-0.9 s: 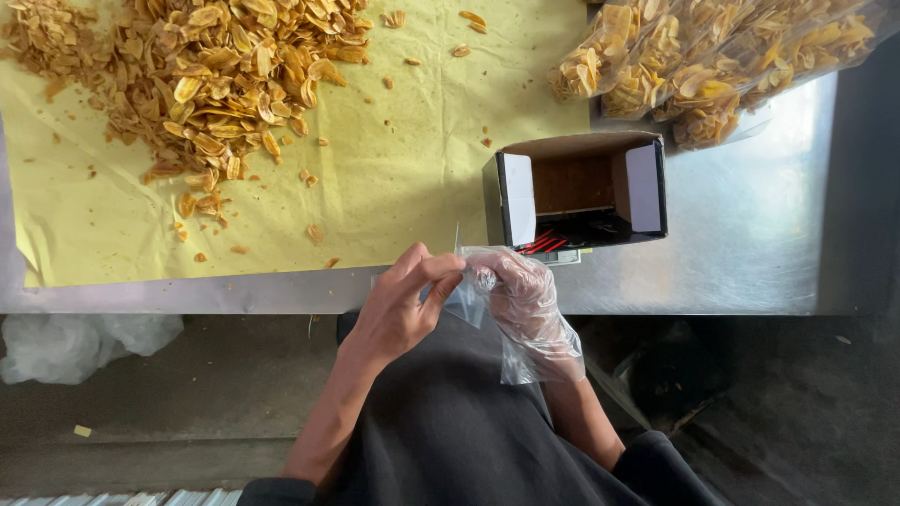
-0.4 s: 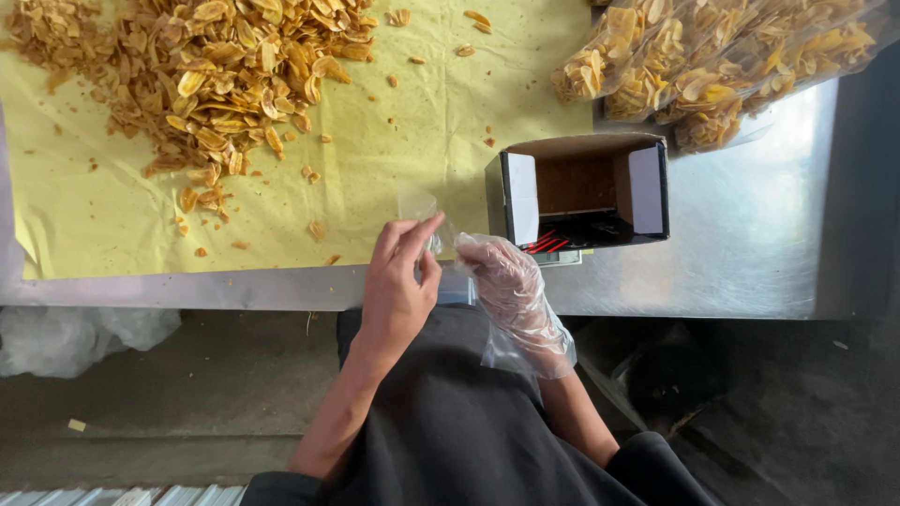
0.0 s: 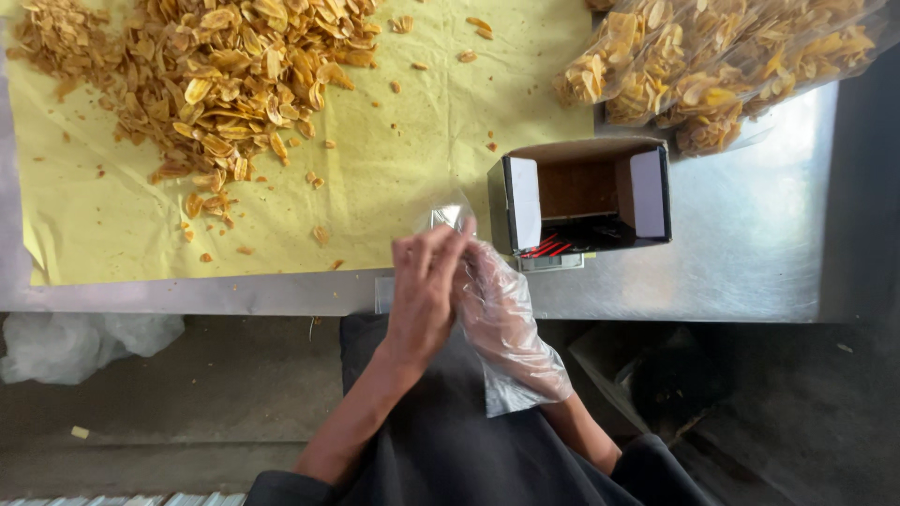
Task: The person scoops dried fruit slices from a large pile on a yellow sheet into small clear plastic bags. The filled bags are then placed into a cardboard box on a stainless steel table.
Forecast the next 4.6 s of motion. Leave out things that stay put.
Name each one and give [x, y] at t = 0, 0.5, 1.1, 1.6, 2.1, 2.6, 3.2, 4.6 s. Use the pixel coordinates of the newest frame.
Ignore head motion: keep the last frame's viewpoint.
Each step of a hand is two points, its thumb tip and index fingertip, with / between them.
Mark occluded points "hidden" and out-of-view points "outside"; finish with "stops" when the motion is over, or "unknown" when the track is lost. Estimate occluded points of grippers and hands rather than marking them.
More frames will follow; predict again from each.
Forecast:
small clear plastic bag: [451, 233] [468, 227] [489, 187] [491, 215] [419, 261] [336, 236] [299, 211] [283, 128]
handful of dried fruit slices: hidden hidden hidden hidden hidden hidden [339, 80] [339, 39]
left hand: [451, 271]/[467, 222] [470, 281]/[468, 288] [494, 294]/[500, 297] [488, 294]/[493, 292] [393, 275]/[408, 263] [334, 275]/[330, 234] [292, 241]/[295, 204] [292, 147]/[282, 107]
right hand: [456, 275]/[452, 248] [486, 260]/[484, 200] [497, 196]/[495, 178] [491, 187]/[495, 174] [426, 278]/[435, 278] [297, 123]/[299, 83] [349, 102]/[325, 68] [334, 29]/[341, 24]

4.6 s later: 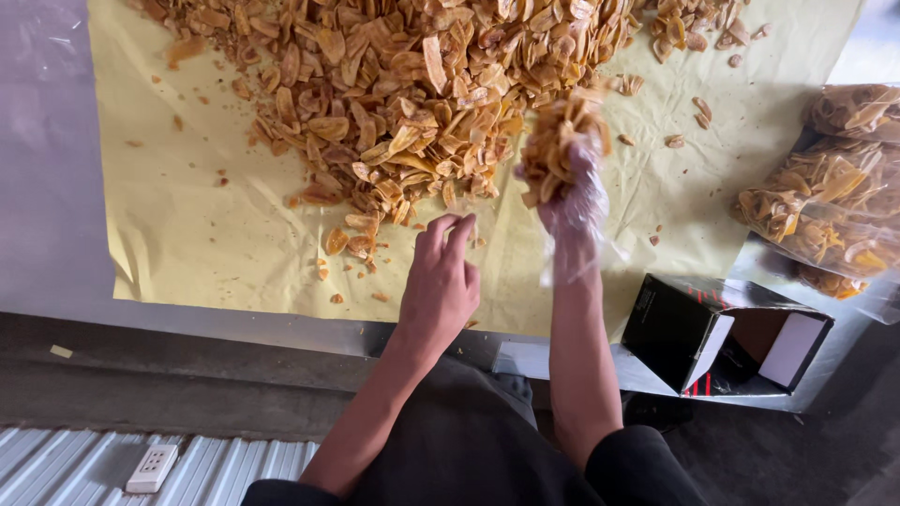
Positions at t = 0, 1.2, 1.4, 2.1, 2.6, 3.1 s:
small clear plastic bag: [461, 239] [455, 234] [447, 224] [432, 215] [442, 220] [439, 239]
handful of dried fruit slices: [560, 145] [449, 213] [443, 211] [432, 204] [444, 209] hidden
handful of dried fruit slices: hidden hidden hidden [560, 51] [551, 163] [459, 223]
left hand: [466, 262]/[468, 215] [448, 258]/[453, 205] [438, 251]/[442, 205] [430, 253]/[437, 205] [446, 250]/[438, 198] [461, 257]/[434, 201]
right hand: [570, 146]/[559, 114] [456, 285]/[457, 224] [521, 232]/[535, 168] [543, 44]/[550, 43] [559, 165]/[558, 150] [457, 255]/[482, 233]

